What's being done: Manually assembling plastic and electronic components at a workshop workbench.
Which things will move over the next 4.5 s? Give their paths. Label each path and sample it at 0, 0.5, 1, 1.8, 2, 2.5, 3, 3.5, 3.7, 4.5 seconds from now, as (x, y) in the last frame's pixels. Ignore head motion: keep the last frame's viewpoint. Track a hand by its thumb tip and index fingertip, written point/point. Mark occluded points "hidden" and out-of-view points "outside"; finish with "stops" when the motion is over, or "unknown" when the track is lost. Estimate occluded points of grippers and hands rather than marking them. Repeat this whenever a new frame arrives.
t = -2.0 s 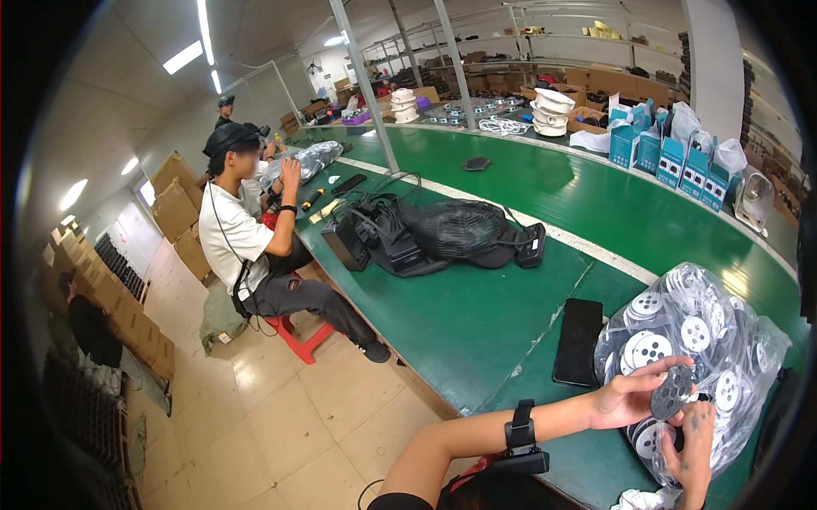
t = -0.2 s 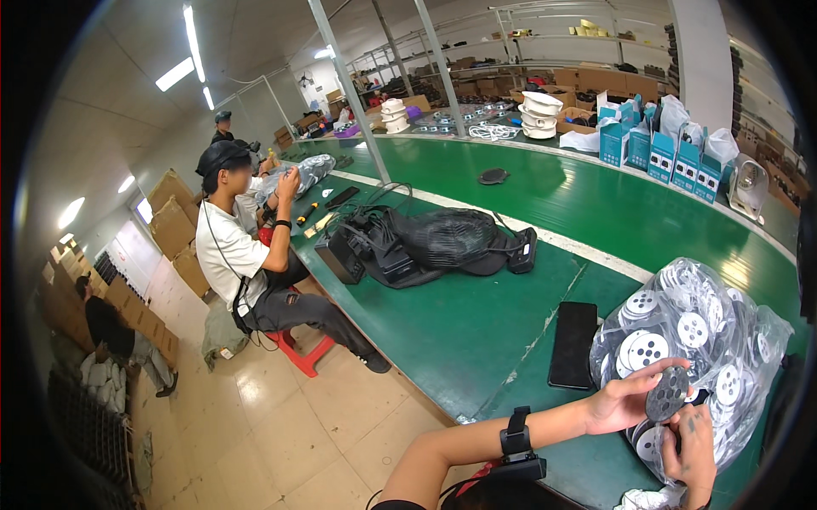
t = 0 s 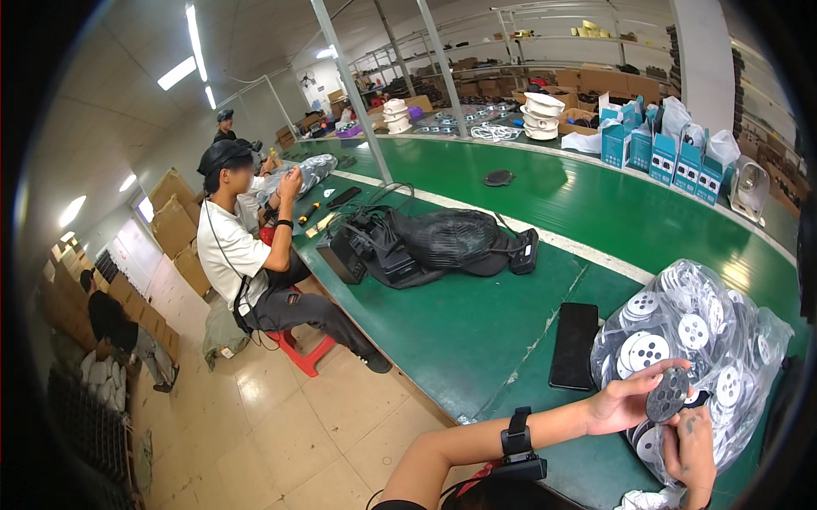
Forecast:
black round adhesive pad: (668, 394) (667, 395) (667, 396) (665, 396) (665, 396) (666, 396) (665, 394) (664, 392) (657, 373) (620, 325)
left hand: (655, 380)/(689, 362) (654, 382)/(690, 362) (655, 382)/(689, 364) (654, 383)/(688, 366) (653, 384)/(686, 365) (652, 384)/(687, 365) (652, 383)/(686, 364) (651, 377)/(684, 361) (639, 355)/(672, 339) (603, 307)/(628, 293)
right hand: (671, 434)/(673, 430) (672, 433)/(673, 429) (672, 434)/(673, 428) (670, 435)/(672, 433) (670, 437)/(673, 434) (668, 438)/(671, 431) (670, 430)/(671, 423) (670, 433)/(667, 419) (654, 452)/(659, 432) (717, 263)/(725, 260)

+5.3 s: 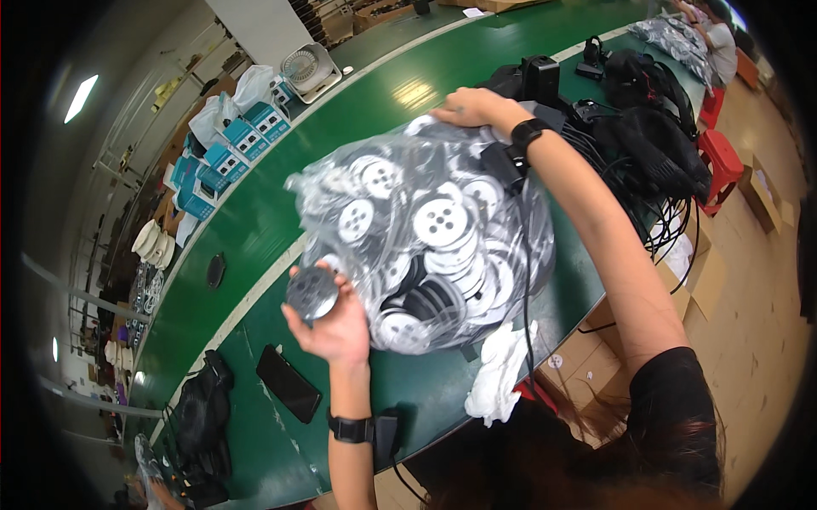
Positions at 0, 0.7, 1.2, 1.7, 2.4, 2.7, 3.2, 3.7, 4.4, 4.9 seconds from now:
black round adhesive pad: (311, 293) (261, 342) (277, 362) (273, 362) (283, 361) (283, 365) (239, 365) (246, 360) (284, 352) (288, 351)
clear plastic bag of discs: (421, 236) (438, 210) stops
crumpled white tissue: (499, 372) (499, 372) (542, 407) outside (577, 233) (577, 233) hidden hidden hidden hidden
left hand: (282, 308)/(296, 268) (236, 358)/(247, 315) (249, 374)/(260, 332) (248, 376)/(259, 329) (256, 372)/(268, 329) (254, 374)/(266, 331) (222, 381)/(220, 349) (227, 376)/(225, 343) (257, 364)/(266, 325) (259, 364)/(272, 324)
right hand: (432, 115)/(452, 117) (518, 387)/(499, 329) (551, 423)/(538, 389) unknown

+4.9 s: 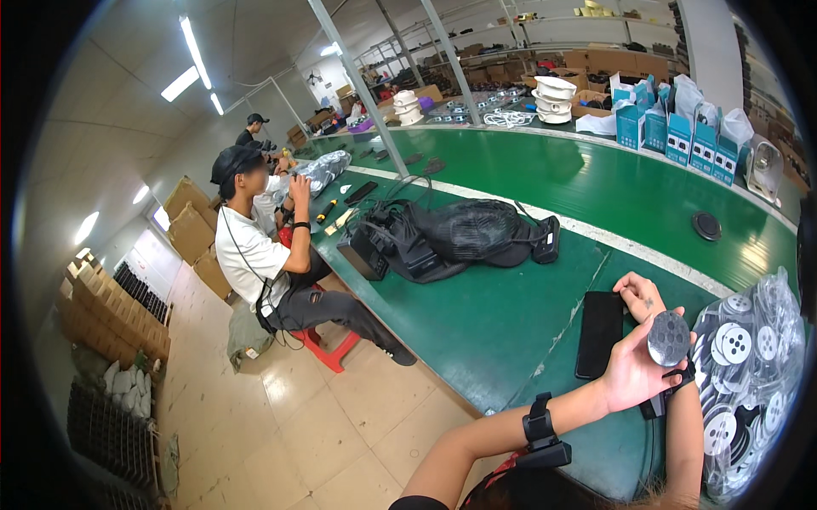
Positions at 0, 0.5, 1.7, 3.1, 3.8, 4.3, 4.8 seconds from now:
black round adhesive pad: (669, 339) (668, 340) (664, 333) (478, 231) (475, 230) (474, 228) (469, 226)
smoky translucent round lid: (433, 166) (433, 166) (433, 166) (433, 166) (463, 135) (458, 145) (545, 190)
left hand: (648, 315)/(678, 308) (649, 316)/(678, 310) (640, 308)/(673, 302) (449, 226)/(478, 210) (448, 225)/(473, 209) stops
right hand: (625, 292)/(620, 291) (623, 295)/(619, 291) (637, 285)/(635, 279) (490, 190)/(486, 167) (485, 194)/(485, 179) (502, 197)/(504, 194) (571, 190)/(568, 191)

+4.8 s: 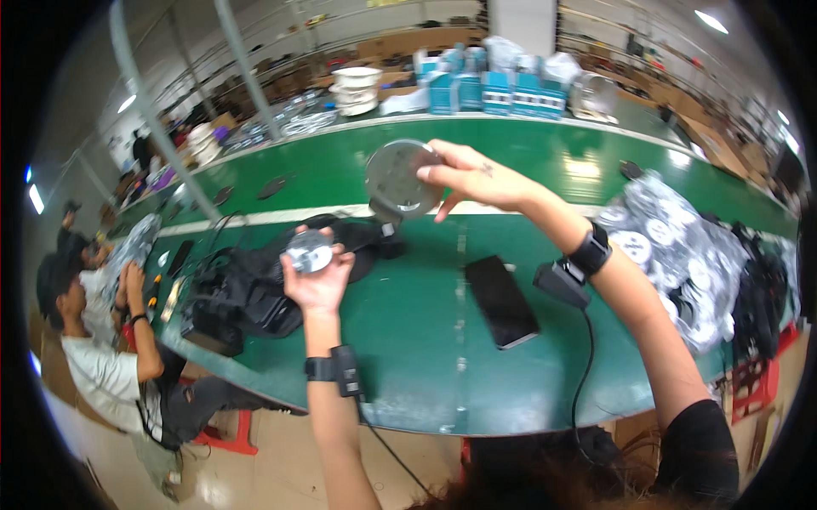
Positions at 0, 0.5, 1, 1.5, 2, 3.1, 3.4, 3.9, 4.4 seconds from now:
black round adhesive pad: (309, 252) (360, 230) (587, 268) (522, 239) (563, 256) (604, 264) (603, 263) (605, 267) (616, 270)
smoky translucent round lid: (405, 180) (766, 273) (734, 265) (674, 244) (672, 241) (643, 266) (644, 263) (641, 268) (636, 274)
left hand: (281, 257)/(301, 228) (333, 230)/(356, 199) (561, 253)/(579, 219) (486, 234)/(515, 190) (534, 250)/(548, 206) (618, 289)/(591, 242) (617, 287)/(588, 243) (620, 293)/(592, 248) (630, 308)/(605, 248)
right hand: (423, 171)/(415, 174) (655, 238)/(643, 231) (655, 237)/(618, 265) (630, 255)/(618, 249) (629, 261)/(628, 262) (635, 298)/(650, 296) (636, 295)/(648, 294) (632, 303)/(647, 298) (624, 324)/(640, 318)

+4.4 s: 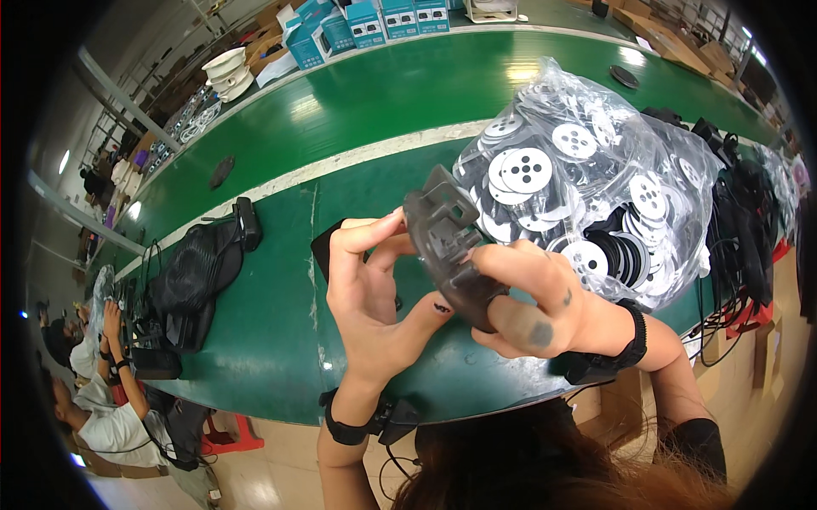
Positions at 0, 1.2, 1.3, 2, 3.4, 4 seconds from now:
black round adhesive pad: (423, 242) (426, 240) (421, 249) (431, 231) (442, 191) (547, 169)
smoky translucent round lid: (454, 249) (458, 245) (451, 248) (453, 217) (440, 187) (456, 243)
left hand: (462, 301)/(396, 212) (464, 280)/(394, 218) (467, 288)/(378, 224) (405, 226)/(387, 205) (429, 241)/(410, 188) (427, 272)/(429, 216)
right hand: (482, 310)/(496, 308) (485, 285)/(508, 285) (478, 288)/(502, 285) (480, 252)/(501, 241) (493, 211)/(505, 143) (549, 190)/(560, 170)

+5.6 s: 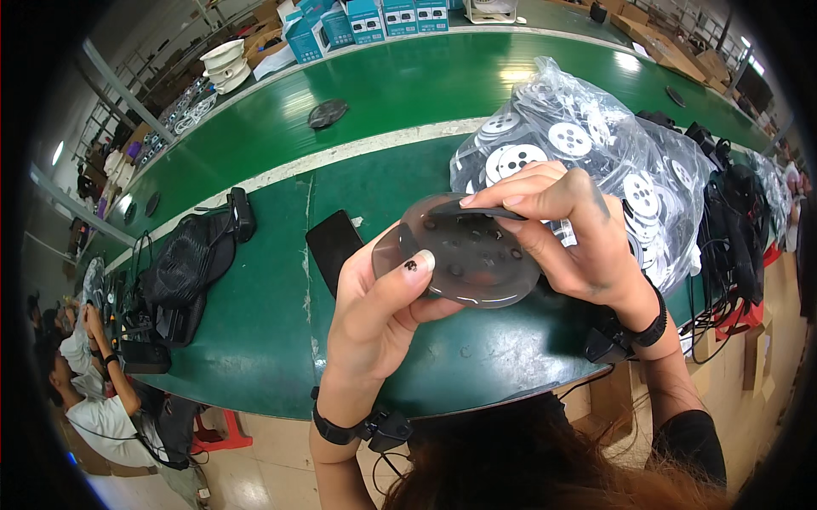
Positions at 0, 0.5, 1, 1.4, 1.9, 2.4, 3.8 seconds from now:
black round adhesive pad: (477, 212) (483, 204) (483, 213) (476, 247) (476, 254) (459, 236) (424, 91)
smoky translucent round lid: (468, 251) (474, 252) (475, 254) (470, 256) (467, 250) (457, 233) (424, 93)
left hand: (421, 257)/(446, 210) (428, 259)/(451, 215) (432, 259)/(452, 214) (433, 296)/(442, 204) (428, 310)/(429, 194) (463, 261)/(440, 197) (339, 199)/(341, 192)
right hand: (507, 219)/(516, 204) (508, 210)/(516, 187) (506, 220)/(513, 197) (521, 275)/(521, 261) (541, 314)/(529, 265) (487, 235)/(482, 217) (428, 103)/(432, 91)

